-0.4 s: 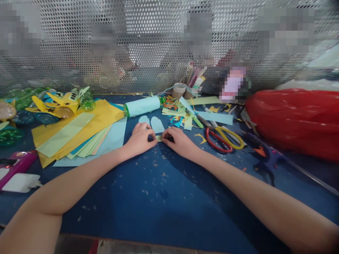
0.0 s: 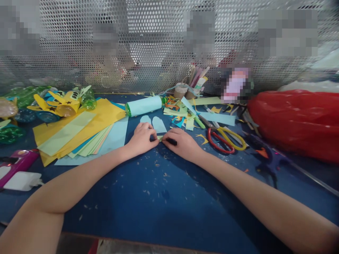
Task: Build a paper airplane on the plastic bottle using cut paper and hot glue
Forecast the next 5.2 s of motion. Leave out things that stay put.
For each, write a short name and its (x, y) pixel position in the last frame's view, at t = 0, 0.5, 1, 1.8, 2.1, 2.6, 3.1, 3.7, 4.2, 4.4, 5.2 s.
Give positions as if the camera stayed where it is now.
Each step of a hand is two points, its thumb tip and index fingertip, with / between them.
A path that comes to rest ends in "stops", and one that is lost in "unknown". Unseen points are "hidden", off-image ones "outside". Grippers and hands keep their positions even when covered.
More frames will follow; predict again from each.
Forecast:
left hand: (157, 140)/(155, 141) (159, 141)/(160, 143) stops

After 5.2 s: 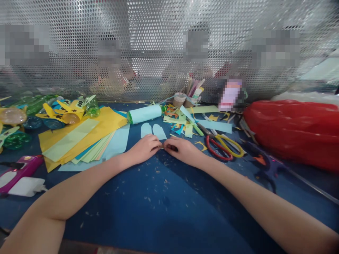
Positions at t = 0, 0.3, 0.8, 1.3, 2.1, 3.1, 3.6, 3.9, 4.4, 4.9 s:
right hand: (167, 148)/(165, 149) (167, 148)/(165, 149) (167, 148)/(165, 149) (166, 148)/(166, 149) (165, 148)/(165, 150) (165, 148)/(165, 150) (165, 148)/(165, 150) (166, 143)/(164, 140) (162, 142)/(165, 150) (163, 145)/(166, 148)

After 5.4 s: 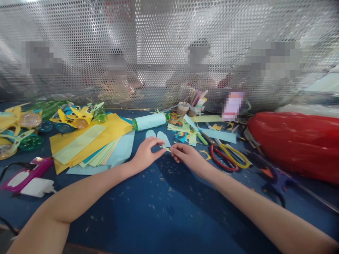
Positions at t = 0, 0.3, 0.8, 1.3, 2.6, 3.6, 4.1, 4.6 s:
dark blue hot glue gun: (274, 176) (274, 176) (274, 176) (274, 176) (274, 176) hidden hidden (267, 141)

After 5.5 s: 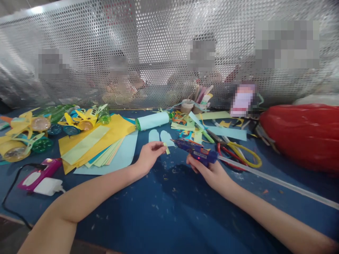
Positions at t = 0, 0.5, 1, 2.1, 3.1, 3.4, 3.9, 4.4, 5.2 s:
dark blue hot glue gun: (199, 152) (199, 152) (193, 157) (192, 160) (191, 161) (193, 160) (192, 161) (190, 161) (248, 152)
left hand: (168, 147)/(166, 147) (169, 148)/(168, 148) (169, 149)/(168, 149) (168, 149)/(167, 148) (167, 147)/(166, 145) (167, 148)/(168, 146) (166, 146)/(166, 143) (164, 145)/(164, 141) (164, 143)/(163, 141)
right hand: (189, 155)/(189, 163) (191, 154)/(189, 162) (185, 161)/(182, 156) (184, 163)/(182, 157) (184, 164)/(182, 161) (184, 162)/(183, 159) (184, 163)/(183, 161) (183, 165)/(181, 162) (249, 145)/(231, 154)

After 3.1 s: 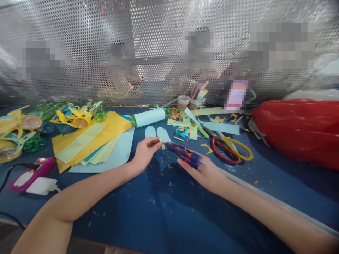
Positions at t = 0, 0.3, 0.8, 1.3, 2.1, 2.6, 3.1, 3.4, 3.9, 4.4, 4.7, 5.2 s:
dark blue hot glue gun: (185, 155) (187, 154) (186, 154) (184, 155) (239, 142) (267, 161) (285, 172) stops
right hand: (179, 158)/(178, 156) (179, 157)/(179, 155) (180, 158)/(178, 157) (179, 160)/(176, 158) (242, 138)/(225, 148) unknown

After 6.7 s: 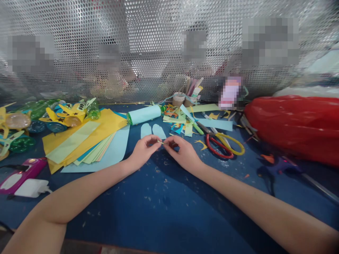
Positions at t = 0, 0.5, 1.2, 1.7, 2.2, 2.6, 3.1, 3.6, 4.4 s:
small light green paper strip: (162, 143) (162, 141) (162, 141) (161, 141) (180, 130) (177, 131) (173, 136) stops
long oval light blue paper wing: (116, 145) (116, 145) (116, 145) (116, 145) (116, 145) (117, 140) (151, 130) (163, 144) (157, 143)
left hand: (163, 143)/(162, 142) (161, 140)/(159, 140) (160, 140)/(159, 141) (160, 141)/(158, 141) (155, 137)/(157, 135) (146, 142)/(147, 137) (149, 124)/(149, 128) (158, 133)/(158, 136) (158, 140)/(159, 140)
right hand: (165, 145)/(165, 145) (167, 143)/(166, 144) (167, 142)/(166, 142) (166, 144)/(164, 143) (186, 132)/(183, 131) (182, 132)/(180, 131) (181, 133)/(178, 132) (173, 137)/(173, 146) (208, 137)/(214, 142)

